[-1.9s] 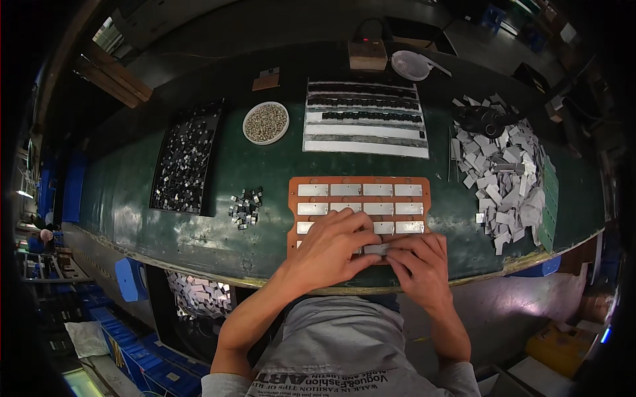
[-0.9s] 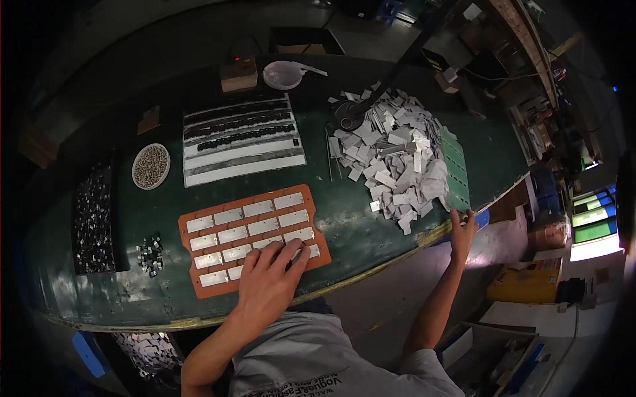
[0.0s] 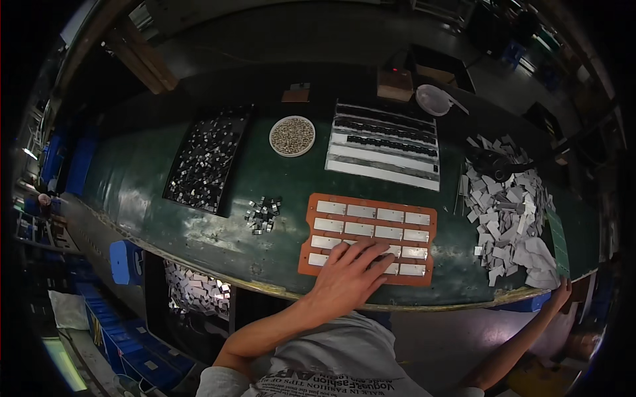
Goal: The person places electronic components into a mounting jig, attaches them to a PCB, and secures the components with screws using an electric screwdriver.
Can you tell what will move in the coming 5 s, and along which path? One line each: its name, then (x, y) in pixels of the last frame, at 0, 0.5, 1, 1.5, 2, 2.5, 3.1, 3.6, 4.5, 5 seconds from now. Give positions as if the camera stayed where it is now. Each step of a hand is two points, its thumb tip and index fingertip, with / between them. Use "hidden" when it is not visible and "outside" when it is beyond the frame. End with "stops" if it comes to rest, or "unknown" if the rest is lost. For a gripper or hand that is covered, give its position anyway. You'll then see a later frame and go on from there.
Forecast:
green slotted jig cover plate: (558, 244) (562, 238) (594, 234) (471, 261) (367, 240) stops
small black component: hidden hidden hidden hidden hidden hidden hidden hidden (404, 146) (369, 202)
left hand: (381, 279)/(390, 257) (361, 239)/(366, 215) (380, 215)/(374, 209) (352, 183)/(353, 178) (313, 224)/(306, 208) (311, 225)/(303, 208) (306, 184)/(303, 174) (343, 149)/(345, 139) (344, 147)/(343, 143) (333, 203)/(332, 197)
right hand: (563, 275)/(564, 273) (565, 264)/(562, 264) (586, 273)/(593, 278) (523, 303)/(527, 285) (438, 248)/(435, 232) (430, 247)/(435, 233) (438, 228)/(439, 225) (403, 157)/(404, 151) (408, 152)/(409, 149) (378, 204)/(380, 200)

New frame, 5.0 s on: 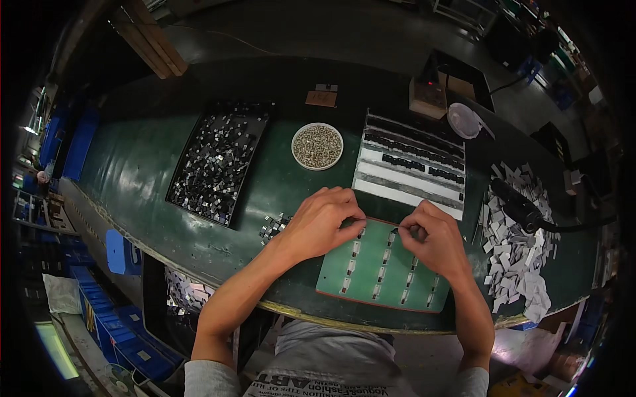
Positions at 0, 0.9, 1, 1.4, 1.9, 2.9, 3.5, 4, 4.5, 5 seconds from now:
left hand: (358, 226)/(358, 219) (354, 237)/(356, 232) (363, 228)/(365, 222) (413, 174)/(412, 168) (418, 171)/(416, 169) (415, 240)/(415, 234) (405, 255)/(401, 253) (409, 245)/(408, 242) (425, 176)/(424, 168) (426, 175)/(424, 172)
right hand: (404, 231)/(406, 227) (398, 252)/(401, 253) (399, 247)/(402, 248) (432, 180)/(432, 172) (428, 179)/(431, 173) (449, 245)/(451, 242) (441, 257)/(445, 253) (458, 204)/(461, 198) (455, 203)/(456, 197) (455, 204)/(456, 200)

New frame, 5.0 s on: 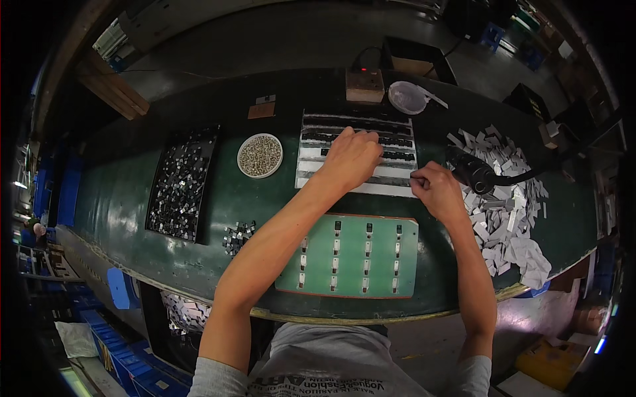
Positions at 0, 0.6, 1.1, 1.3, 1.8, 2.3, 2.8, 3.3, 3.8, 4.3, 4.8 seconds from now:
small black component: hidden (317, 221) (305, 236) (307, 240) stops
small black component: (411, 177) (373, 231) (336, 238) (336, 244) stops
small black component: hidden hidden hidden hidden hidden hidden hidden (365, 148) (370, 215) (370, 241) (370, 244)
small black component: hidden hidden hidden hidden hidden hidden hidden (385, 150) (397, 216) (401, 242) (399, 247)
left hand: (376, 160)/(373, 157) (312, 220)/(311, 214) (302, 240)/(299, 235) (305, 254)/(306, 249) (305, 252)/(301, 248) (356, 160)/(353, 156) (359, 156)/(359, 153) (359, 152)/(358, 149) (361, 219)/(359, 218) (367, 243)/(364, 239) (367, 253)/(364, 249)
right hand: (414, 182)/(415, 178) (380, 227)/(381, 225) (344, 238)/(349, 236) (348, 242)/(352, 243) (346, 248)/(350, 247) (387, 164)/(388, 156) (386, 161)/(388, 156) (390, 157)/(391, 153) (404, 212)/(405, 209) (409, 241)/(413, 239) (405, 254)/(408, 253)

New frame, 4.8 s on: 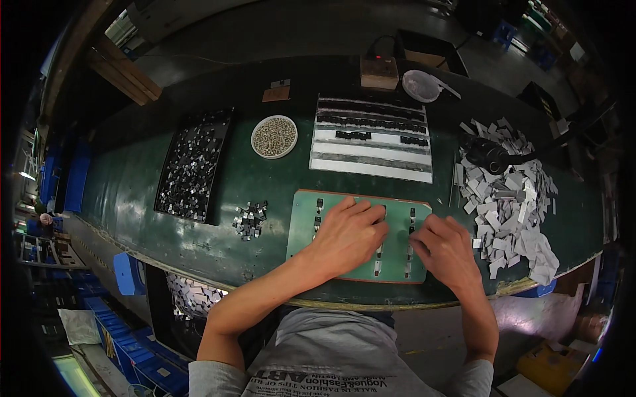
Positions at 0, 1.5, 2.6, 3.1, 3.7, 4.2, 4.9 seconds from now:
small black component: hidden (405, 139) (347, 242) stops
left hand: (379, 237)/(376, 233) (370, 139)/(367, 137) (315, 243)/(313, 237) (315, 252)/(315, 244) (325, 154)/(324, 147) (339, 140)/(339, 133) (337, 137)/(336, 133)
right hand: (417, 240)/(420, 238) (408, 145)/(408, 140) (359, 242)/(364, 240) (362, 257)/(364, 256) (366, 251)/(367, 251) (356, 146)/(357, 138) (360, 139)/(359, 135)

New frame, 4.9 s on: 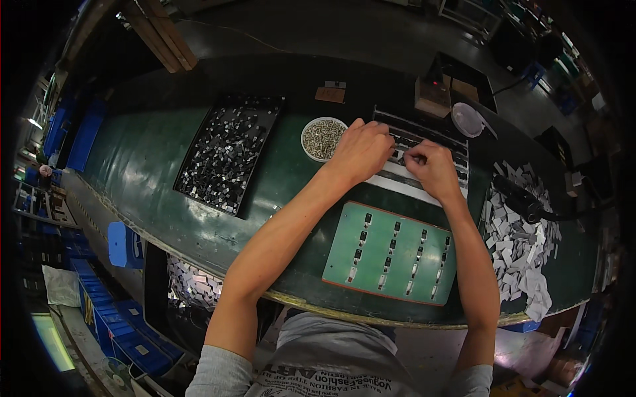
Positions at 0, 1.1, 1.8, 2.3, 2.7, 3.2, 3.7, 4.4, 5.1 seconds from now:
small black component: (403, 156) (442, 269) stops
small black component: hidden hidden hidden hidden hidden hidden (360, 248) (353, 271) (353, 271)
small black component: hidden hidden hidden hidden hidden (453, 175) (393, 267) (383, 278) (382, 278)
left hand: (387, 153)/(386, 149) (409, 266)/(410, 261) (407, 267)/(407, 262) (404, 163)/(404, 156) (407, 162)/(405, 160) (410, 162)/(408, 162) (349, 252)/(349, 245) (345, 282)/(350, 277) (387, 200)/(387, 191)
right hand: (408, 160)/(407, 156) (447, 268)/(451, 268) (446, 257)/(448, 252) (448, 178)/(448, 172) (448, 176)/(449, 172) (454, 180)/(454, 178) (401, 267)/(403, 265) (388, 287)/(393, 289) (438, 219)/(439, 210)

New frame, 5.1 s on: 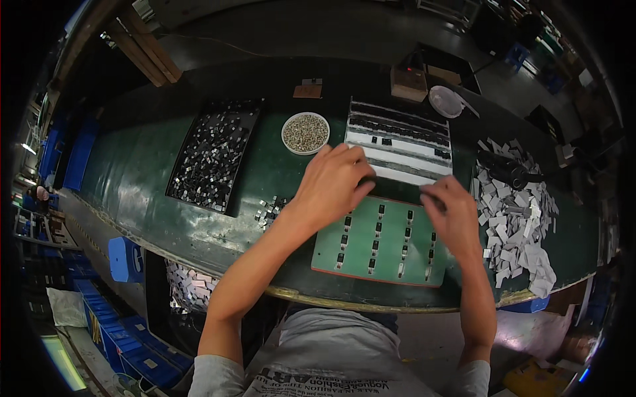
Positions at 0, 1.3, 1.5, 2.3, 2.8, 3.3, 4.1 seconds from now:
white cloth: (539, 270) (539, 270) (539, 270) (539, 270) (539, 270) (539, 270) (505, 302)
small black component: hidden (436, 154) (442, 160) (431, 267) stops
left hand: (368, 185)/(368, 176) (387, 145)/(386, 143) (394, 149)/(391, 148) (394, 268)/(396, 262) (391, 278)/(393, 272) (401, 289)/(409, 278) (505, 306)/(504, 304)
right hand: (423, 201)/(423, 190) (439, 158)/(438, 155) (444, 165)/(444, 161) (433, 269)/(438, 266) (427, 281)/(431, 279) (535, 267)/(555, 251) (509, 312)/(520, 291)

